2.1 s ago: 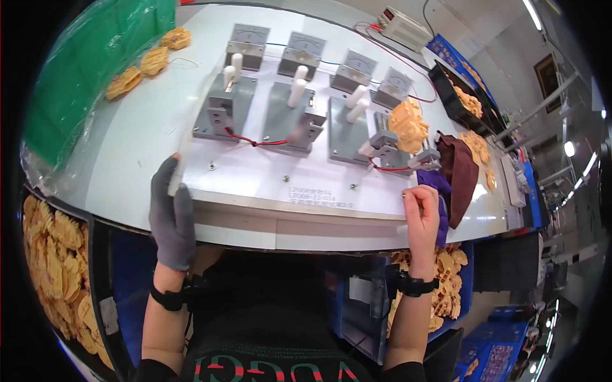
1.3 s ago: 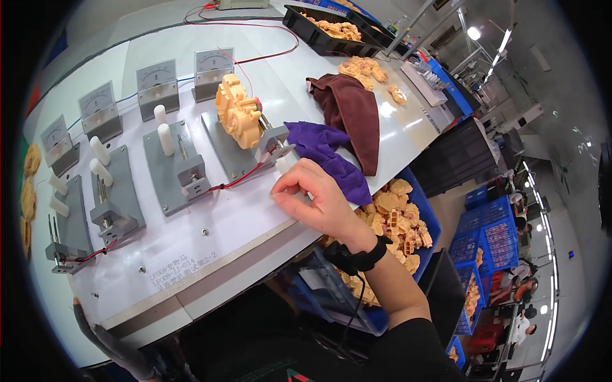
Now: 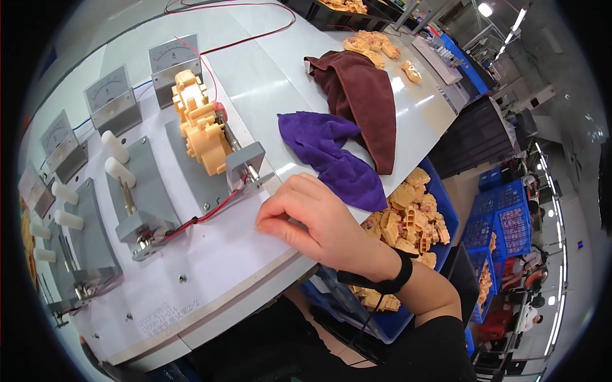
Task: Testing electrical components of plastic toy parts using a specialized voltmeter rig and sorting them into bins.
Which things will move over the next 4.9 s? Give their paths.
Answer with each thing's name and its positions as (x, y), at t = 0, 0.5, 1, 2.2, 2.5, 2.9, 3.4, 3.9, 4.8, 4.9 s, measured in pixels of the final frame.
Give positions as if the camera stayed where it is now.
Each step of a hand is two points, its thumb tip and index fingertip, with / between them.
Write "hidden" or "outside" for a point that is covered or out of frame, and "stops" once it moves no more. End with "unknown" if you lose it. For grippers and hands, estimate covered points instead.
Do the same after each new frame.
yellow plastic toy gearbox: (201, 123) (201, 123) (201, 123) (204, 123) (284, 367) (414, 251) (416, 230) (396, 214) hidden hidden
left hand: (102, 363)/(81, 335) (101, 369)/(81, 340) (100, 356)/(79, 333) (148, 127)/(216, 63) (260, 373)/(261, 343) (208, 323)/(210, 312) (218, 319)/(222, 311) (222, 329)/(223, 319) (241, 328)/(234, 316) (246, 350)/(239, 332)
right hand: (264, 227)/(266, 220) (261, 237)/(263, 225) (271, 227)/(272, 209) (223, 199)/(254, 139) (264, 362)/(256, 320) (399, 257)/(399, 243) (406, 233)/(414, 223) (363, 226)/(376, 209) (340, 271)/(334, 267) (297, 296)/(296, 296)

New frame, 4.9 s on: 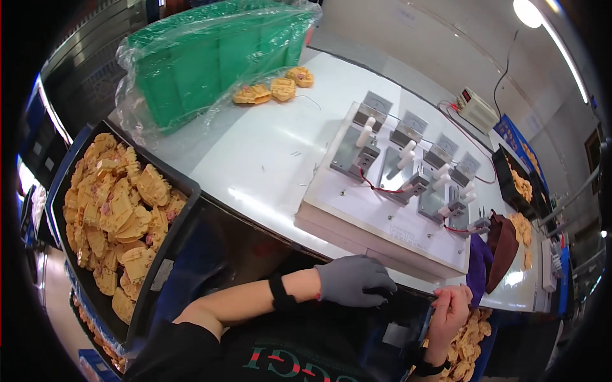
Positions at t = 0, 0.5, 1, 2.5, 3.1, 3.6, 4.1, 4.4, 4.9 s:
yellow plastic toy gearbox: (252, 95) (257, 98) (261, 99) (327, 101) (333, 106) (330, 100) (332, 102) (335, 100) (350, 104)
left hand: (378, 301)/(387, 290) (245, 107)/(248, 88) (247, 111)/(248, 97) (305, 82)/(319, 100) (313, 99)/(321, 103) (315, 108)/(318, 86) (314, 104)/(320, 89) (315, 99)/(323, 99) (329, 113)/(348, 104)
right hand: (444, 290)/(439, 293) (415, 281)/(410, 287) (380, 276)/(381, 279) (356, 185)/(370, 158) (354, 186)/(368, 158) (350, 187)/(366, 156) unknown

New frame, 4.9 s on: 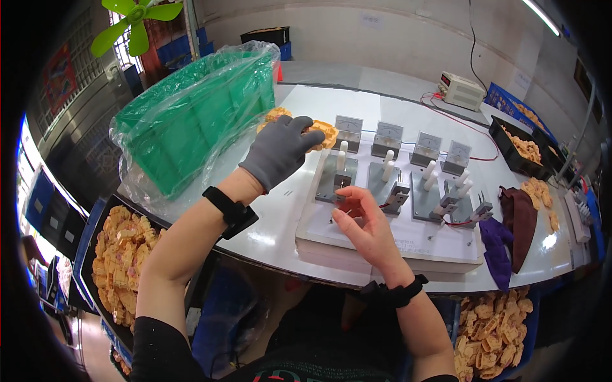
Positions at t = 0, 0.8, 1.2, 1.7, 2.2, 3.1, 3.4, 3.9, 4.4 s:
yellow plastic toy gearbox: (318, 135) (340, 151) (341, 157) stops
yellow plastic toy gearbox: (263, 127) (263, 127) (263, 127) (271, 134) (258, 133) (370, 117) (375, 118) (388, 142) (391, 160)
left hand: (302, 149)/(316, 136) (328, 166)/(360, 150) (316, 159)/(342, 129) (266, 152)/(268, 127) (262, 143)/(255, 131) (339, 102)/(360, 112) (343, 99)/(362, 110) (387, 147)/(381, 122) (363, 175)/(389, 150)
right hand: (333, 216)/(338, 193) (332, 220)/(336, 196) (338, 216)/(346, 191) (358, 234)/(358, 227) (352, 237)/(354, 229) (387, 211)/(397, 190) (387, 213)/(397, 190) (385, 218)/(391, 203) (386, 219)/(392, 202)

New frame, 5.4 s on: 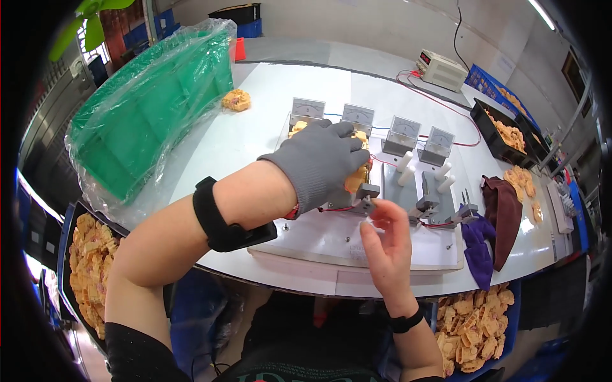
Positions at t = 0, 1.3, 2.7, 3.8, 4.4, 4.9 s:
yellow plastic toy gearbox: (236, 100) (241, 112) (403, 134) (411, 172) stops
left hand: (329, 171)/(358, 157) (238, 123)/(239, 105) (377, 124)/(405, 132) (276, 253)/(281, 219) (268, 240)/(267, 219) (270, 234)/(266, 214)
right hand: (363, 228)/(375, 205) (384, 243)/(383, 259) (404, 222)/(414, 215) (428, 220)/(416, 234) (430, 222)/(420, 236) (433, 213)/(423, 230)

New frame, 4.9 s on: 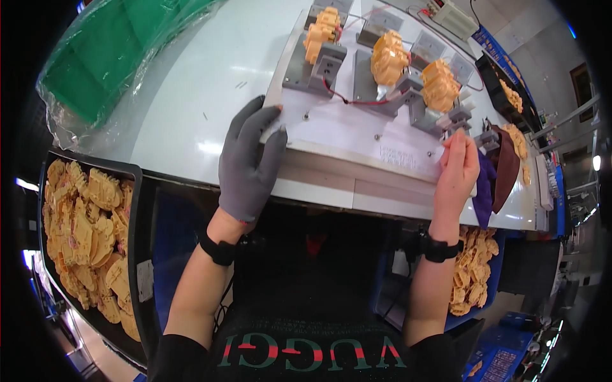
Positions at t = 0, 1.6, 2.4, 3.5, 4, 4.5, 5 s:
purple cloth: (483, 188) (341, 175) (369, 140) (165, 101) stops
left hand: (278, 136)/(274, 110) (333, 239)/(348, 209) (347, 280)/(344, 194) (249, 132)/(237, 116) (244, 112)/(238, 114) (239, 115)/(236, 116) (228, 112)/(227, 110)
right hand: (459, 132)/(445, 149) (329, 253)/(336, 217) (380, 135)/(365, 134) (402, 195)/(388, 179) unknown

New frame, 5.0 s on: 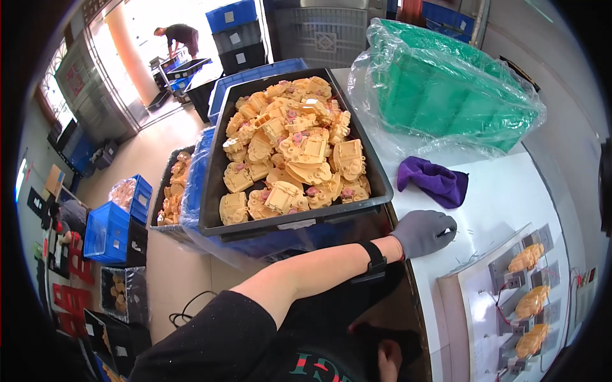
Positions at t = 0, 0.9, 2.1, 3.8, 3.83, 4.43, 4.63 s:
left hand: (450, 233)/(448, 230) (436, 231)/(441, 226) (417, 215)/(420, 211) (432, 236)/(439, 228) (435, 236)/(443, 226) (323, 364)/(382, 328) (310, 365)/(374, 319)
right hand: (381, 345)/(384, 341) (351, 347)/(368, 346) (430, 277)/(439, 277) (400, 333)/(415, 332) (398, 338)/(413, 337) outside outside/(387, 375)

